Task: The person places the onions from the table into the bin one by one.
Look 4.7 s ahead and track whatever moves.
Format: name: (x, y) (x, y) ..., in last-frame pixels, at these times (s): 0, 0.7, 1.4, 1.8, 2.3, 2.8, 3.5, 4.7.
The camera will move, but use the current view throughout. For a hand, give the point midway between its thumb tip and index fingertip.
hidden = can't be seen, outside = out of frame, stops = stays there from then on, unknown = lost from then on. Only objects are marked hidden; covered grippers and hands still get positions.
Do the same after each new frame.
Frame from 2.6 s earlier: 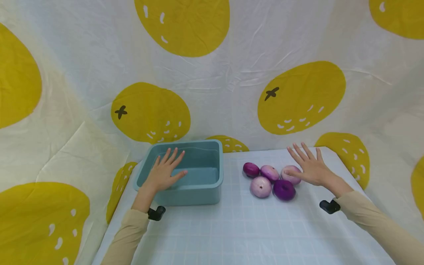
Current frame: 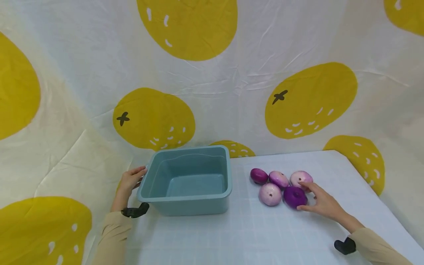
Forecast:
dark purple onion: (295, 197) (295, 197) (293, 197) (292, 197) (293, 196) (294, 194) (273, 186) (219, 170)
right hand: (300, 197) (295, 198) (292, 200) (291, 201) (291, 200) (293, 197) (271, 188) (216, 172)

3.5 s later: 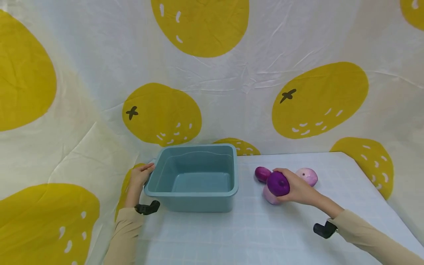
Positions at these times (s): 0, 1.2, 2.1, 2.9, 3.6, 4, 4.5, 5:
dark purple onion: (278, 184) (226, 165) (193, 164) (186, 180) (185, 187) (188, 188) (195, 188) (195, 188)
right hand: (275, 186) (221, 168) (189, 169) (185, 185) (184, 193) (187, 194) (191, 191) (193, 186)

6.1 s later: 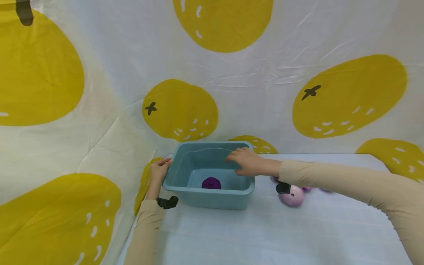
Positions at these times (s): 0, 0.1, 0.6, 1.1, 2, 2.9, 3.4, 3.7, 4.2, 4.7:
right hand: (230, 169) (233, 168) (252, 164) (282, 168) (333, 180) (331, 182) (329, 182) (328, 182) (324, 181) (323, 180)

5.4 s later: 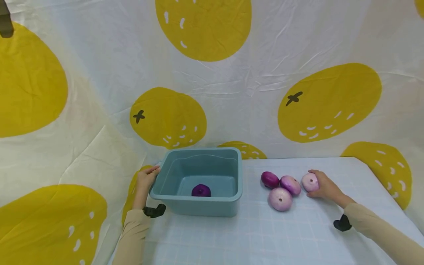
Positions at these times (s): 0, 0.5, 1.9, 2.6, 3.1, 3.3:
pale pink onion: (310, 182) (311, 182) (281, 168) (250, 153) (222, 151) hidden
right hand: (309, 185) (309, 185) (279, 169) (246, 154) (219, 154) unknown

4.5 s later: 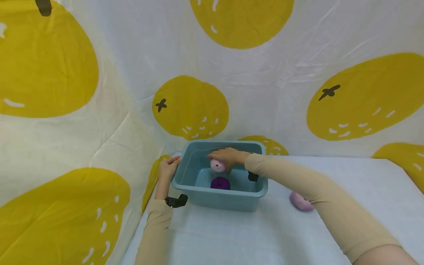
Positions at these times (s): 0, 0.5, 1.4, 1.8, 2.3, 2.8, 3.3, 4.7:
pale pink onion: (218, 165) (221, 170) (227, 175) stops
right hand: (216, 167) (219, 173) (225, 177) (223, 171) (223, 167) (233, 170) (249, 164) (304, 180)

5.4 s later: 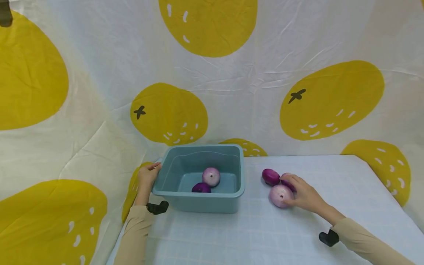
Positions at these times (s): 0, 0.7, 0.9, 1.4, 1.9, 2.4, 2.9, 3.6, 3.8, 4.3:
pale pink onion: (281, 196) (281, 196) (281, 196) (280, 195) (277, 194) (277, 194) (278, 193) (270, 177) (267, 170) (245, 163)
right hand: (282, 192) (282, 197) (281, 198) (279, 197) (275, 197) (275, 197) (276, 196) (267, 181) (264, 175) (241, 167)

